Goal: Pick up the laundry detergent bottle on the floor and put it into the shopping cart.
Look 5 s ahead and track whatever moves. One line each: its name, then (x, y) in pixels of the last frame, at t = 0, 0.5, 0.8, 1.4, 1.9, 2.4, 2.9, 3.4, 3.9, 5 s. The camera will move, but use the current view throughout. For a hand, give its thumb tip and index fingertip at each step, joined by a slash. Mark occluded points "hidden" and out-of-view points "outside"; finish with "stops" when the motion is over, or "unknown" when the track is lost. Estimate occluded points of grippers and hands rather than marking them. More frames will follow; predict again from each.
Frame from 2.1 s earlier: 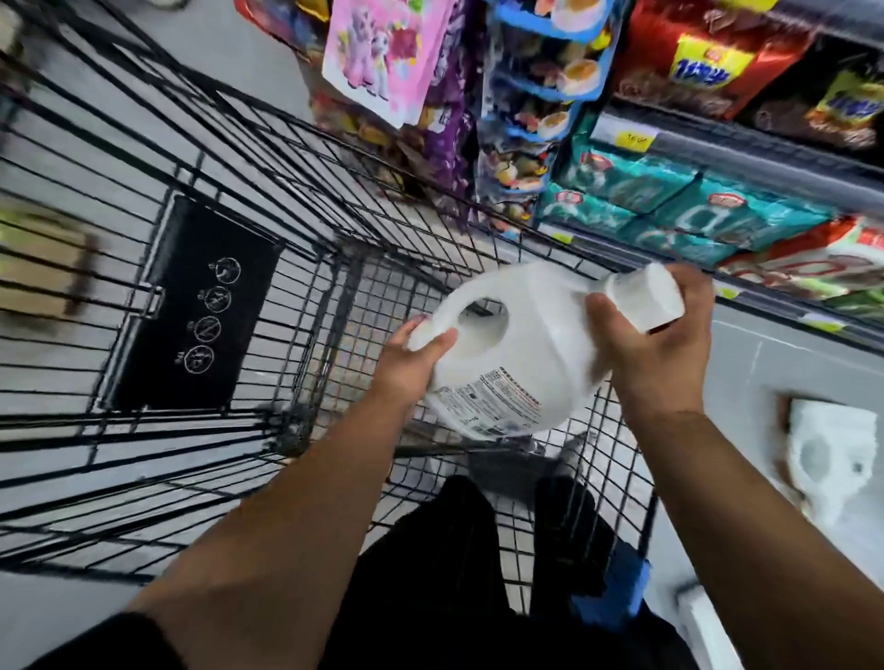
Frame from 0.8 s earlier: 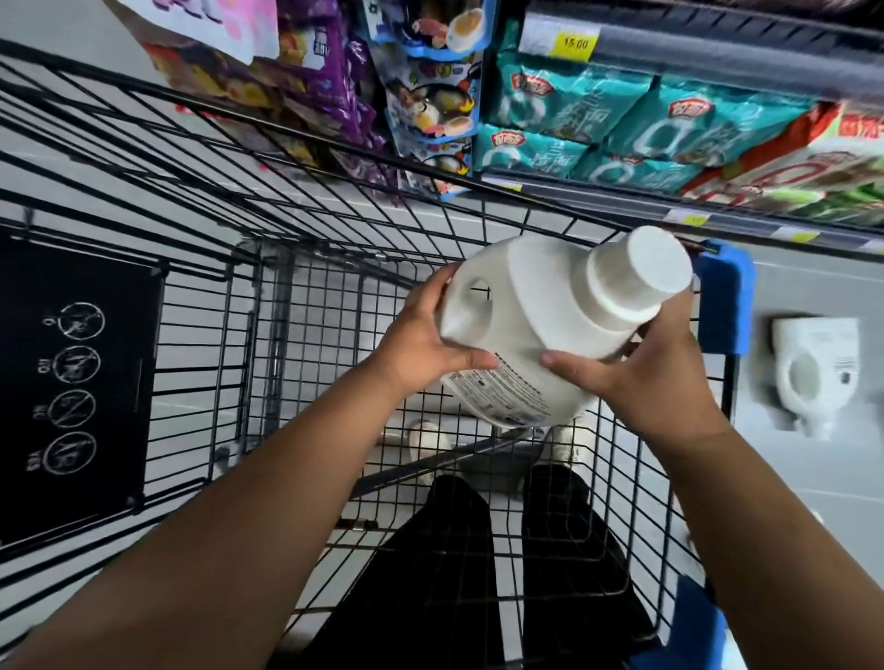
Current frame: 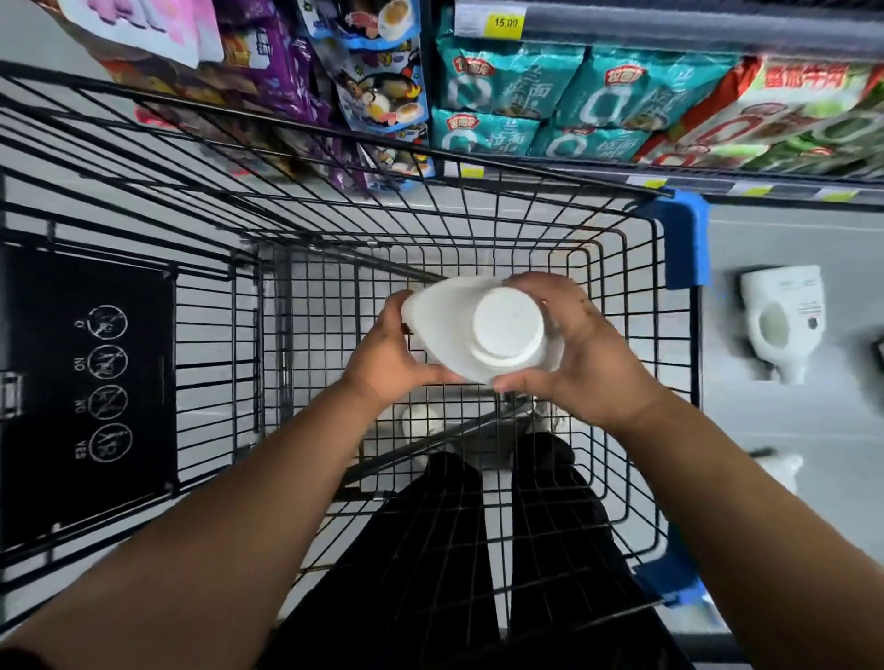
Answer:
white laundry detergent bottle: (483, 329) (476, 349) (502, 374) stops
white laundry detergent bottle: (778, 472) (778, 472) (778, 472) (778, 472) (778, 472) (778, 472) (778, 472) (750, 501) (788, 512) hidden
left hand: (458, 380)/(412, 299) (437, 406)/(403, 306) (464, 472)/(417, 318) outside outside outside (815, 511)/(830, 487) (783, 505)/(797, 480) (821, 513)/(849, 494) unknown
right hand: (496, 392)/(506, 292) (509, 411)/(519, 317) (552, 454)/(574, 333) outside outside outside (773, 534)/(787, 549) (733, 520)/(749, 529) (765, 530)/(776, 538) unknown

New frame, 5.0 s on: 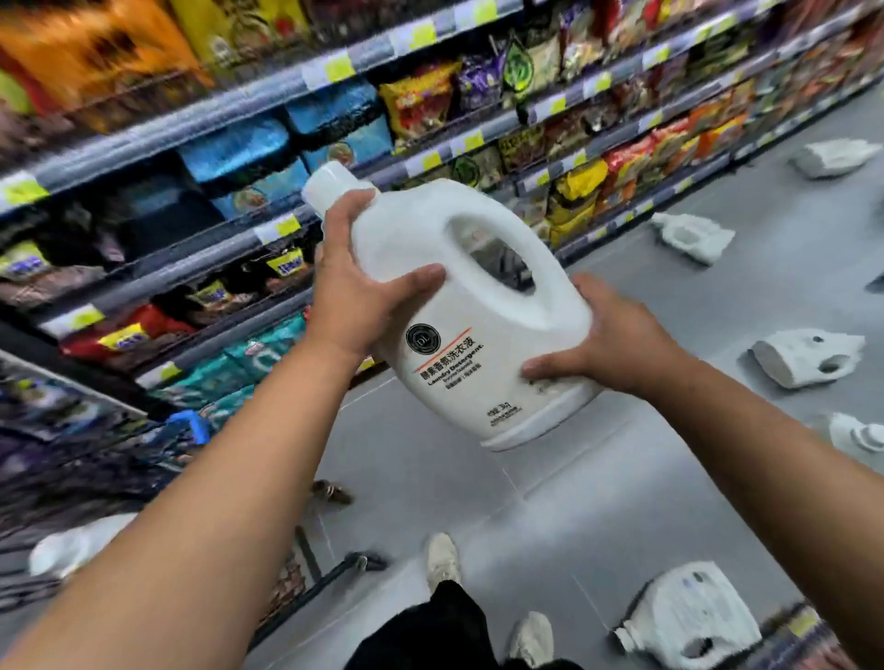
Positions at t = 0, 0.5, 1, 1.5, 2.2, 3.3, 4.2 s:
white laundry detergent bottle: (472, 311) (60, 533) outside (11, 630) (102, 621) (143, 638) (143, 638)
left hand: (443, 270)/(379, 200) outside outside outside (57, 639)/outside (48, 632)/(11, 569) (589, 515)/(584, 430)
right hand: (521, 370)/(542, 287) (117, 589)/(120, 459) outside (40, 669)/(80, 565) (162, 647)/(177, 560) (126, 605)/(164, 528) (632, 525)/(689, 481)

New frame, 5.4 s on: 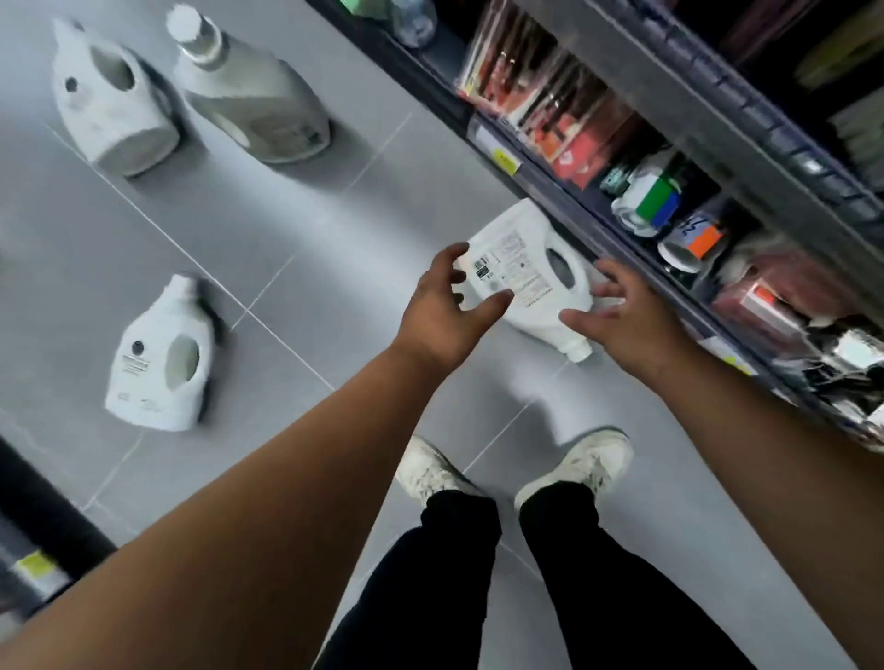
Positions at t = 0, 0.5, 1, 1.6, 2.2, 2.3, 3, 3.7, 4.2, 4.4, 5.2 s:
white laundry detergent bottle: (525, 273) (524, 271) (530, 291) (645, 419) hidden hidden hidden hidden outside outside outside
left hand: (507, 292)/(466, 245) (511, 263)/(473, 232) (519, 271)/(480, 251) (641, 394)/(534, 294) unknown
right hand: (557, 314)/(587, 263) (555, 302)/(581, 269) (551, 320)/(574, 286) (730, 578)/(818, 484) unknown

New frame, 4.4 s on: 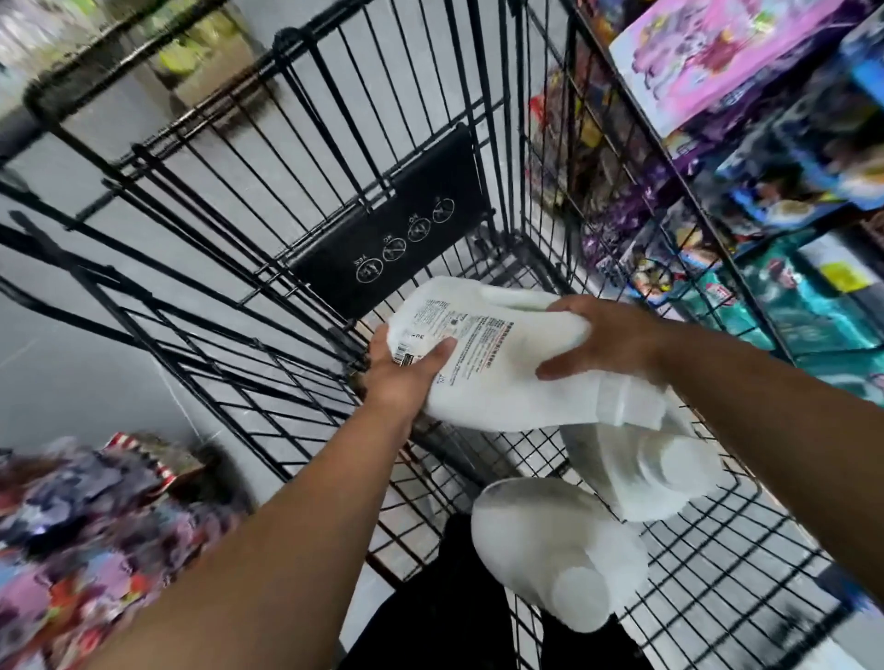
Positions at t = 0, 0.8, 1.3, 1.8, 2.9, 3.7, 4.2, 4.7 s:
white laundry detergent bottle: (500, 359) (515, 347) (503, 394) stops
left hand: (461, 334)/(397, 319) (502, 387)/(448, 334) (618, 426)/(591, 316) outside outside outside outside outside
right hand: (544, 379)/(542, 326) (554, 366)/(551, 294) (696, 482)/(745, 367) outside outside outside outside outside

